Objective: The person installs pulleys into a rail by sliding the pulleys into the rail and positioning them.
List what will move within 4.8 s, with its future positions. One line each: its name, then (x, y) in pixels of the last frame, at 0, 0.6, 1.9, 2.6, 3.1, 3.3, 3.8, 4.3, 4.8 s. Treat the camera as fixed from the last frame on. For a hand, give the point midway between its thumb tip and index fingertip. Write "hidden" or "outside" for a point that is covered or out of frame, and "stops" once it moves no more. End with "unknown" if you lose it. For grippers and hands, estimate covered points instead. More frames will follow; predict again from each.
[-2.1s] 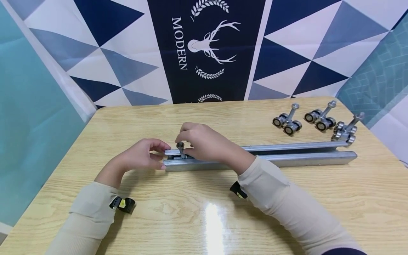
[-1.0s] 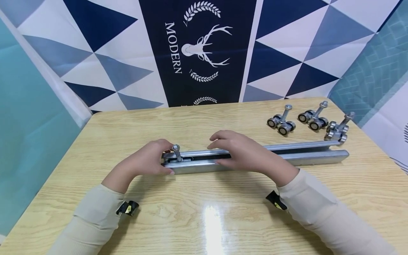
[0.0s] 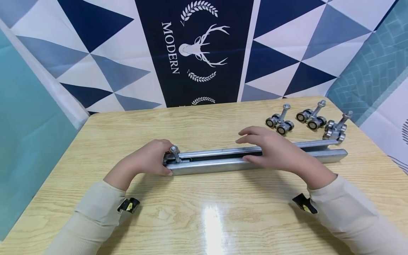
metal four-wheel pulley with bolt: (280, 122) (280, 122) (282, 123) (282, 124) (286, 126) (291, 128) (307, 127) (324, 130) (340, 135)
right hand: (247, 152) (265, 141) (290, 111) (290, 109) (295, 114) (300, 114) (316, 112) (334, 114) (354, 119)

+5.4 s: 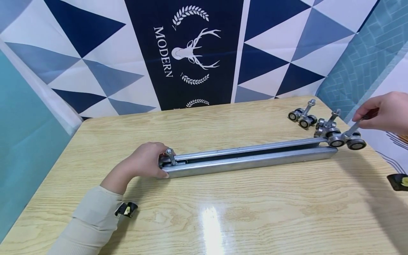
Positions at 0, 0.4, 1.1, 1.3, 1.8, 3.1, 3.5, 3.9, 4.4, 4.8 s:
metal four-wheel pulley with bolt: (348, 138) (356, 140) (347, 143) (345, 144) (343, 146) (331, 144) (327, 143) (324, 143) (318, 144) (315, 144)
right hand: (364, 123) (372, 126) (359, 132) (356, 132) (355, 136) (344, 135) (340, 136) (335, 136) (330, 137) (327, 137)

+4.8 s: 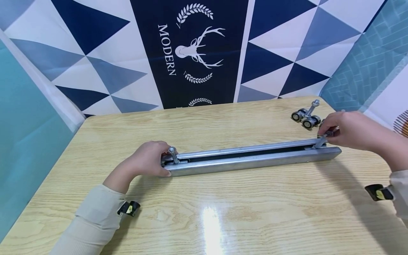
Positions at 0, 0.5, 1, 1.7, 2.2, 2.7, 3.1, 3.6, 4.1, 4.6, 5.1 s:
metal four-wheel pulley with bolt: (319, 145) (314, 145) (310, 145) (305, 146) (300, 146) (296, 146) (293, 147) (290, 147) (286, 147) (283, 147) (278, 148)
right hand: (331, 138) (325, 138) (321, 139) (315, 140) (312, 142) (306, 142) (303, 143) (300, 143) (296, 143) (291, 144) (287, 144)

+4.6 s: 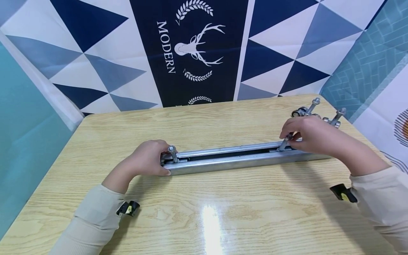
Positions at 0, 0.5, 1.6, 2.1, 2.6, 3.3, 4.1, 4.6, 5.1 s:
metal four-wheel pulley with bolt: (283, 146) (279, 147) (271, 147) (267, 148) (263, 148) (259, 148) (253, 149) (249, 150) (246, 150)
right hand: (292, 143) (288, 143) (279, 143) (274, 143) (271, 144) (266, 145) (259, 145) (256, 145) (252, 146)

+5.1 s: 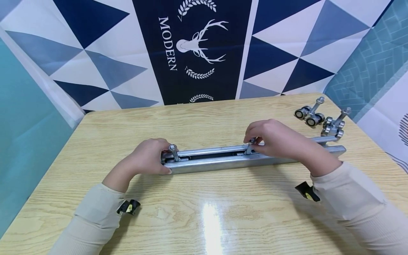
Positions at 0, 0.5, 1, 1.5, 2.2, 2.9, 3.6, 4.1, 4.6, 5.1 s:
metal four-wheel pulley with bolt: (249, 149) (245, 150) (240, 151) (236, 151) (232, 151) (229, 152) (224, 152) stops
right hand: (255, 145) (251, 146) (246, 147) (242, 147) (238, 147) (234, 147) (229, 148) (227, 148) (226, 149) (229, 147)

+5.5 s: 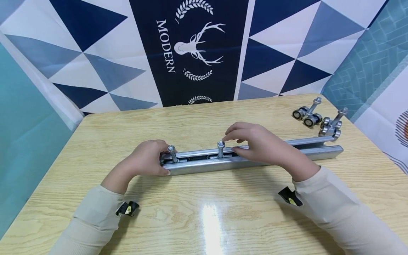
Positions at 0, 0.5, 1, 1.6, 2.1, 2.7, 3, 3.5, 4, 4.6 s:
metal four-wheel pulley with bolt: (332, 125) (332, 125) (332, 125) (332, 125) (332, 125) (332, 125) (332, 125) (334, 125) (334, 128) (341, 134)
right hand: (235, 146) (255, 140) (275, 138) (300, 135) (320, 126) (338, 118) (343, 114) (344, 114) (346, 117) (353, 123)

